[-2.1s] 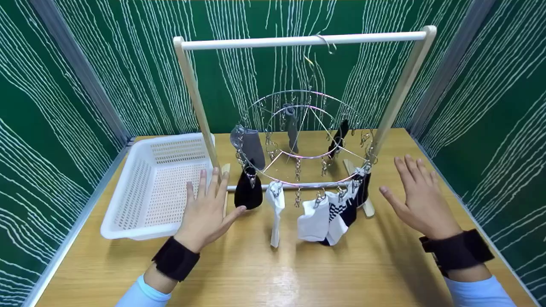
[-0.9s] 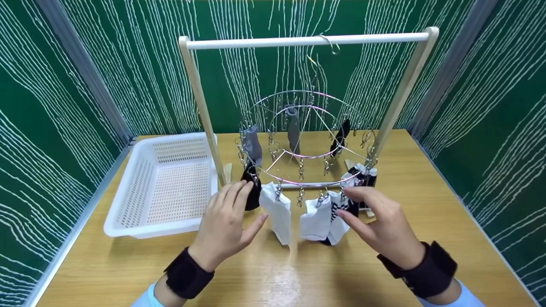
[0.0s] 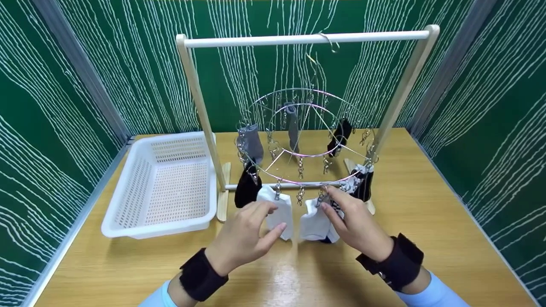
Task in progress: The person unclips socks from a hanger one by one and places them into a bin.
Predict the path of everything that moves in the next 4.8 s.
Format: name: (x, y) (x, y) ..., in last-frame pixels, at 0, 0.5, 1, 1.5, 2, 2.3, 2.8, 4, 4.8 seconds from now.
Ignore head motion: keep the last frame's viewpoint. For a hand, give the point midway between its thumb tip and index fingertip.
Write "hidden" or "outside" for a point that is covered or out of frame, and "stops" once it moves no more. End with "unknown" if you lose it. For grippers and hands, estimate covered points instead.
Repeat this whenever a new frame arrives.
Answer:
white sock: (314, 221) (317, 228) (312, 230) (307, 232) (307, 234) (304, 233) (296, 235) (220, 182) (184, 161)
left hand: (292, 215) (304, 222) (313, 229) (317, 221) (317, 225) (313, 225) (304, 228) (228, 170) (194, 148)
right hand: (331, 197) (328, 197) (324, 206) stops

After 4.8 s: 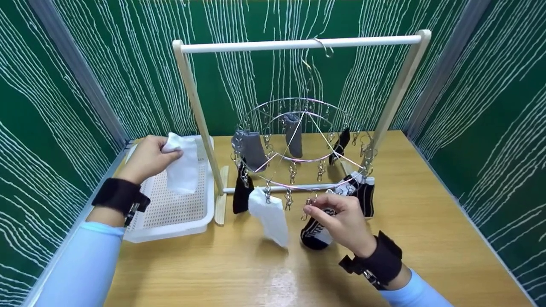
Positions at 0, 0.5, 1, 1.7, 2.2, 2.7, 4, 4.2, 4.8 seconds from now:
white sock: (182, 165) (183, 169) (183, 169) (189, 198) (192, 202) (179, 198) stops
left hand: (191, 151) (193, 155) (192, 163) (192, 199) (195, 209) (198, 190) (253, 153) (272, 166) (305, 183)

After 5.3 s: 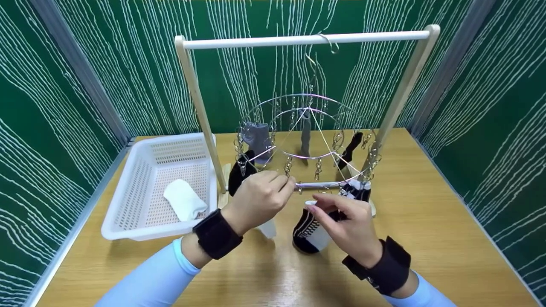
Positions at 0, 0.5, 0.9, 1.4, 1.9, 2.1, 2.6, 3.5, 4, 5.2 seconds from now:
black and white checkered sock: (311, 230) (311, 230) (311, 230) (311, 230) (299, 223) (299, 223) (300, 225) (301, 224) (302, 223) (272, 212)
left hand: (303, 179) (291, 173) (287, 169) (287, 169) (286, 172) (287, 172) (288, 177) (304, 236) (304, 227) (267, 205)

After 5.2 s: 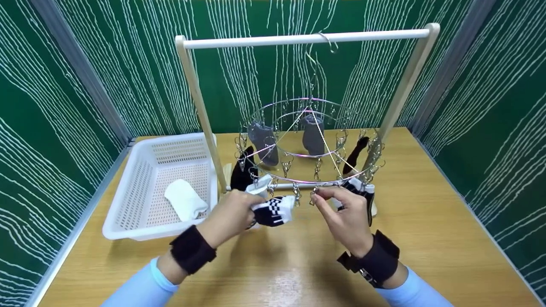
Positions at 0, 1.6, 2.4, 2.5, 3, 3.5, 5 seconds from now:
black and white checkered sock: (272, 211) (176, 167) (196, 192) (197, 193) (195, 195) (178, 201) (178, 201)
left hand: (268, 205) (180, 162) (201, 195) (200, 200) (204, 198) (205, 162) (290, 169)

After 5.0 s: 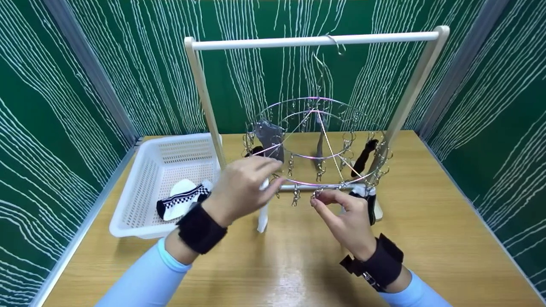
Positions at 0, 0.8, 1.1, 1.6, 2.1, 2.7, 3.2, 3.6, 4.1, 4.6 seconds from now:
left hand: (295, 171) (306, 181) (301, 181) (293, 178) (287, 174) (293, 171) (290, 171) (287, 169) stops
right hand: (324, 198) (321, 199) (332, 199) (375, 172) (377, 172) (365, 183) (350, 186) (345, 195) (323, 201) (319, 196)

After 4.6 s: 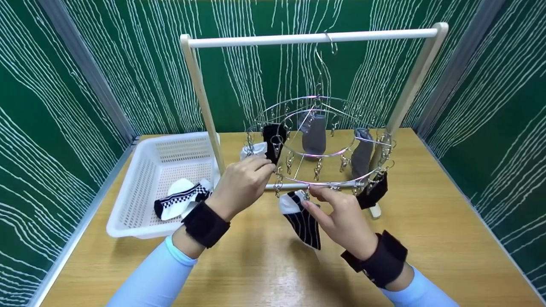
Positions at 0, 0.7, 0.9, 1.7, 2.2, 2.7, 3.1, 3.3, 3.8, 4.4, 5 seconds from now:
black pinstriped sock: (302, 220) (302, 222) (301, 222) (304, 221) (299, 219) (299, 220) (289, 218) (281, 214) (251, 210) (210, 196) (185, 175)
left hand: (285, 167) (283, 172) (286, 190) (302, 214) (304, 208) (303, 213) (294, 212) (288, 209) (262, 196) (219, 176) (193, 156)

